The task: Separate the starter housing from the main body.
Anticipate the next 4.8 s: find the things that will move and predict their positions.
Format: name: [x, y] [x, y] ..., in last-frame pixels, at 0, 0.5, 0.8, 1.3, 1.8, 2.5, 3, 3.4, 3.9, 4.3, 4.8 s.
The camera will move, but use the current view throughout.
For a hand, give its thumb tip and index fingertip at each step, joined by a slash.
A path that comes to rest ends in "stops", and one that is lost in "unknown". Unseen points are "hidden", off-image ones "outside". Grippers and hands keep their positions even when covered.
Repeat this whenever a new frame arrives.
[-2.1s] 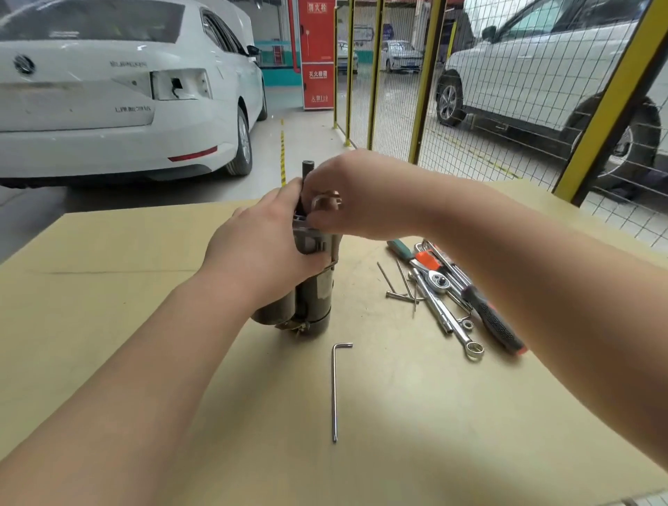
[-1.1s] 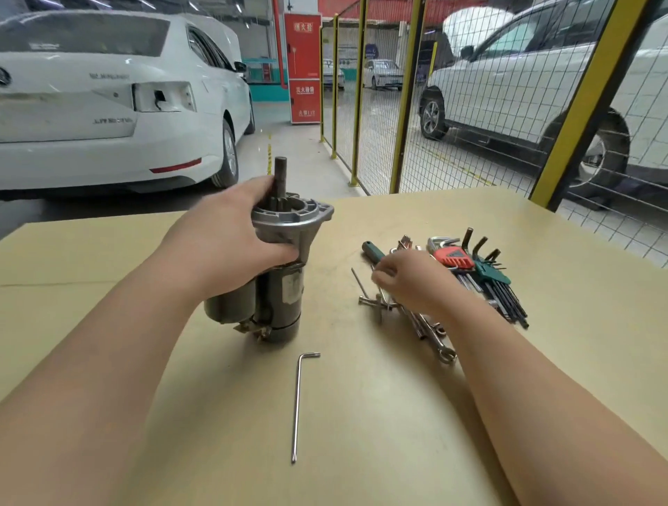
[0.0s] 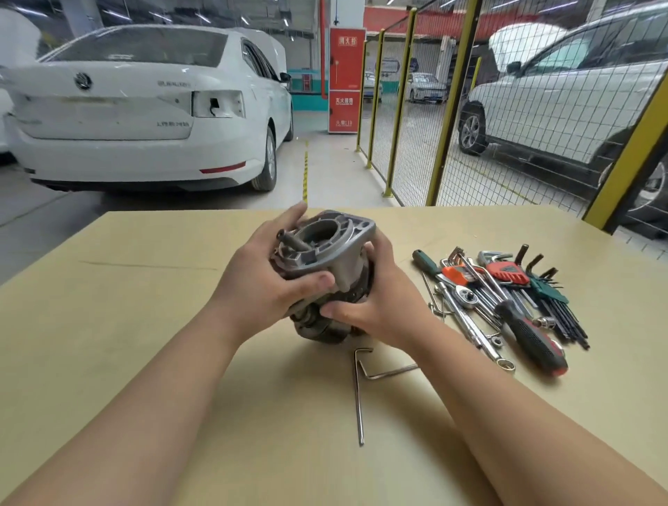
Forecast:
starter motor body: [329, 311] [334, 284] [329, 293] [341, 301] [326, 327] [292, 314] stops
silver starter housing: [326, 248] [192, 202] [256, 291] [244, 289] stops
long steel bolt: [429, 308] [429, 308] [429, 308] [429, 308] [429, 308] [429, 308] [431, 310] [423, 304] [411, 295] hidden hidden
small thin hex key: [430, 292] [430, 292] [430, 292] [430, 292] [430, 292] [430, 292] [430, 292] [430, 292] [417, 290] [407, 289] [409, 291]
left hand: [335, 280]/[312, 202] [160, 184]/[186, 194] [265, 305]/[249, 278] [349, 352]/[335, 292] [306, 335]/[313, 287] [254, 332]/[273, 271] [415, 296]/[422, 289] [421, 292]/[420, 296] [415, 274]/[426, 280] [395, 273]/[406, 275] [385, 267]/[390, 271]
right hand: [322, 311]/[354, 222] [317, 310]/[351, 235] [314, 321]/[348, 238] [355, 335]/[368, 254] [387, 300]/[392, 248] [439, 291]/[444, 292] [453, 304]/[448, 309] [462, 296]/[460, 300] [420, 270]/[410, 264] [406, 327]/[405, 305] [481, 287]/[468, 272]

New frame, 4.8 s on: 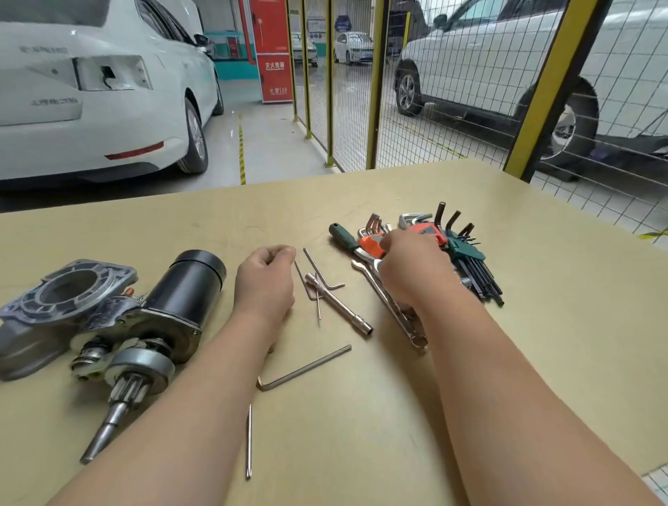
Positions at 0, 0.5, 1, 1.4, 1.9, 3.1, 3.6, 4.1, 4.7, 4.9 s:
starter motor body: [157, 329] [157, 329] [157, 329] [157, 329] [157, 329] [157, 329] [157, 329] [144, 328] [171, 328] [162, 321]
silver starter housing: [61, 311] [61, 311] [61, 311] [61, 311] [61, 311] [61, 311] [39, 303] outside [4, 316] outside
red and black screwdriver: [435, 309] [435, 309] [408, 300] [418, 326] [384, 324] hidden [396, 310] stops
green-handled ratchet: [353, 246] [322, 256] [318, 267] [268, 253] [300, 260] stops
combination wrench: [386, 299] [386, 299] [386, 299] [386, 299] [386, 299] [364, 351] [356, 330] [349, 312] stops
hex key set in orange holder: [373, 244] [373, 244] [373, 244] [310, 257] [325, 239] stops
offset ring wrench: [406, 262] [406, 262] [406, 262] [406, 262] [392, 236] [345, 239] [374, 295] stops
left hand: [288, 249]/[293, 252] [299, 266]/[303, 268] [299, 262]/[309, 268] [295, 260]/[305, 264] [321, 260]/[333, 265] [242, 211]/[264, 211] [74, 323]/[18, 275] outside outside outside
right hand: [393, 256]/[382, 241] [314, 299]/[317, 268] [402, 264]/[395, 259] [317, 283]/[318, 271] [359, 254]/[390, 251] [314, 285]/[317, 258] [168, 326]/[178, 271] [109, 356]/[115, 315] [159, 437]/[131, 336] [112, 415]/[145, 360]

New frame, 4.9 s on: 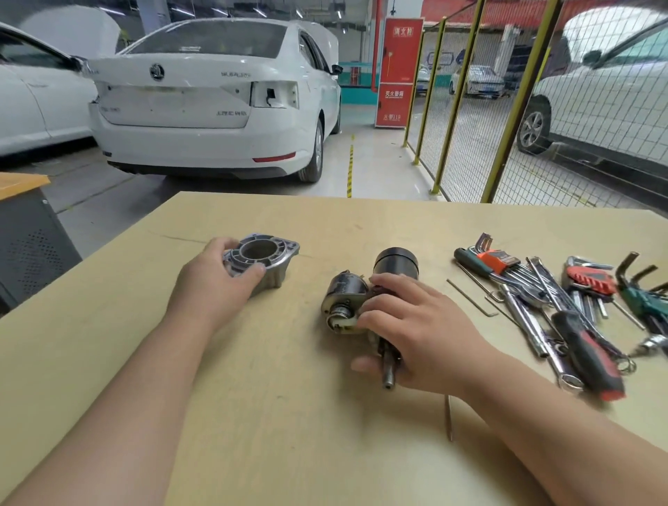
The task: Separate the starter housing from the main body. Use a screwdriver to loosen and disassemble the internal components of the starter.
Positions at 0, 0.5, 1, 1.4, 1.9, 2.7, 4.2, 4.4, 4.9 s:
starter motor body: [371, 297] [435, 273] [426, 285] [438, 288] [424, 295] [402, 297] [380, 300] [376, 299] [384, 301]
long steel bolt: hidden [317, 304] [337, 312] hidden hidden hidden hidden hidden hidden
left hand: [260, 263]/[239, 240] [340, 309]/[341, 277] [339, 300]/[344, 278] [418, 295]/[379, 233] [442, 321]/[419, 255] [402, 344]/[406, 276] [332, 273]/[323, 286] [331, 274]/[323, 311] [342, 283]/[334, 317]
right hand: [351, 357]/[365, 324] [518, 218]/[468, 248] [514, 248]/[485, 259] [519, 243]/[502, 263] [514, 226]/[475, 262] [462, 272]/[460, 269] [400, 362]/[406, 297] [433, 340]/[409, 306] [420, 284]/[412, 276]

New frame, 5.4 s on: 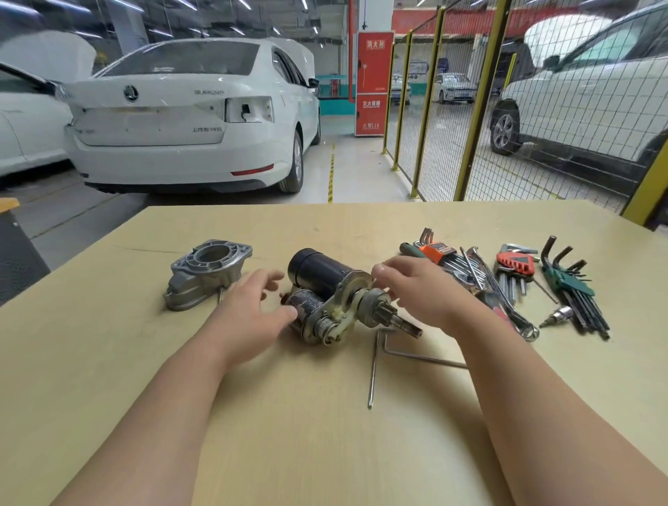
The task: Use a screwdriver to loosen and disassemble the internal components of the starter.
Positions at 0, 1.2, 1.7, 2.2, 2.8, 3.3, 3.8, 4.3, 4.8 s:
starter motor body: [334, 297] [342, 291] [378, 273] [370, 279] [361, 279] [357, 280] [314, 271] [311, 274] [311, 269]
green-handled ratchet: [413, 251] [413, 251] [413, 251] [413, 251] [421, 256] [418, 265] stops
combination wrench: [459, 303] [459, 303] [459, 303] [459, 303] [434, 339] [413, 318] stops
offset ring wrench: [500, 292] [500, 292] [500, 292] [500, 292] [500, 292] [495, 261] [488, 251] [484, 252] [468, 262]
left hand: [294, 307]/[290, 278] [323, 316]/[327, 273] [387, 298]/[373, 253] [376, 296]/[362, 260] [370, 298]/[356, 264] [364, 301]/[354, 265] [316, 288]/[316, 256] [315, 284]/[313, 258] [316, 281]/[313, 250]
right hand: [374, 266]/[368, 278] [501, 255]/[483, 248] [551, 259]/[534, 244] [464, 286]/[462, 283] [414, 268]/[411, 292] [487, 289]/[480, 290] [483, 282]/[466, 276] [474, 274]/[456, 269] [517, 292]/[511, 291]

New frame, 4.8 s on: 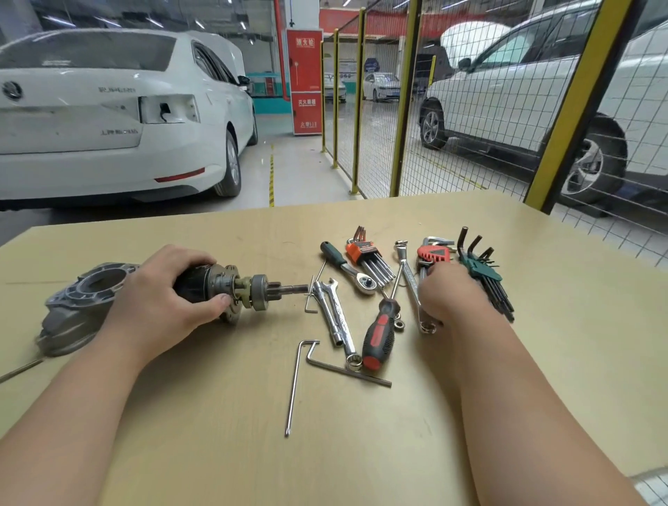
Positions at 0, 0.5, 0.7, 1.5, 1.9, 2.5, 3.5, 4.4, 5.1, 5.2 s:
red and black screwdriver: [380, 332] [355, 347] [360, 349] [413, 279] [343, 303] [331, 301] [324, 313] [351, 290] stops
left hand: [225, 302]/[218, 267] [228, 303]/[222, 267] [227, 303]/[224, 267] [230, 300]/[223, 264] [214, 303]/[214, 264] [209, 312]/[206, 274] [208, 330]/[202, 287] [220, 322]/[209, 284] [224, 315]/[222, 273] [224, 316]/[222, 273]
right hand: [434, 286]/[430, 285] [350, 293]/[375, 285] [360, 306]/[385, 312] [410, 281]/[425, 287] [339, 305]/[339, 310] [329, 302]/[330, 309] [320, 318]/[326, 315] [364, 267]/[355, 282] [361, 275]/[352, 292] [358, 295]/[353, 287]

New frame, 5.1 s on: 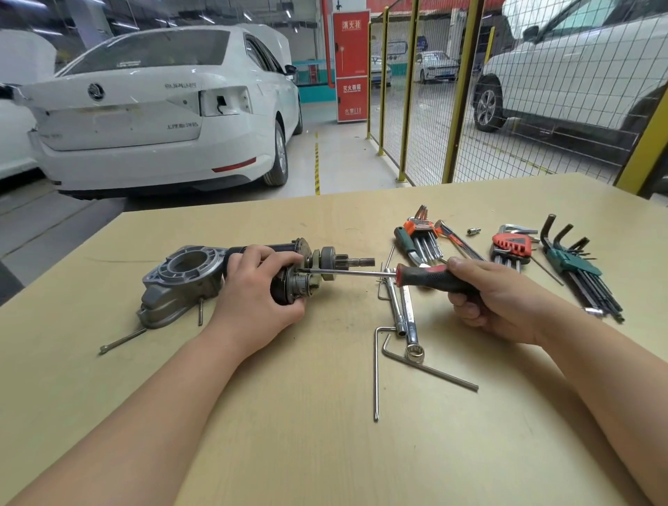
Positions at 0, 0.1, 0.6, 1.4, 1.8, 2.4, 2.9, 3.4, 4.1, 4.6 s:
red and black screwdriver: [430, 278] [428, 278] [425, 281] [414, 270] [414, 273] [412, 272] [412, 275] stops
right hand: [443, 262]/[432, 280] [440, 284]/[433, 275] [442, 291]/[429, 273] [426, 281]/[421, 249] [413, 285]/[418, 251] [424, 279]/[420, 261] [424, 281]/[419, 262] [426, 279]/[418, 263] [415, 277]/[421, 253] [405, 278]/[416, 250]

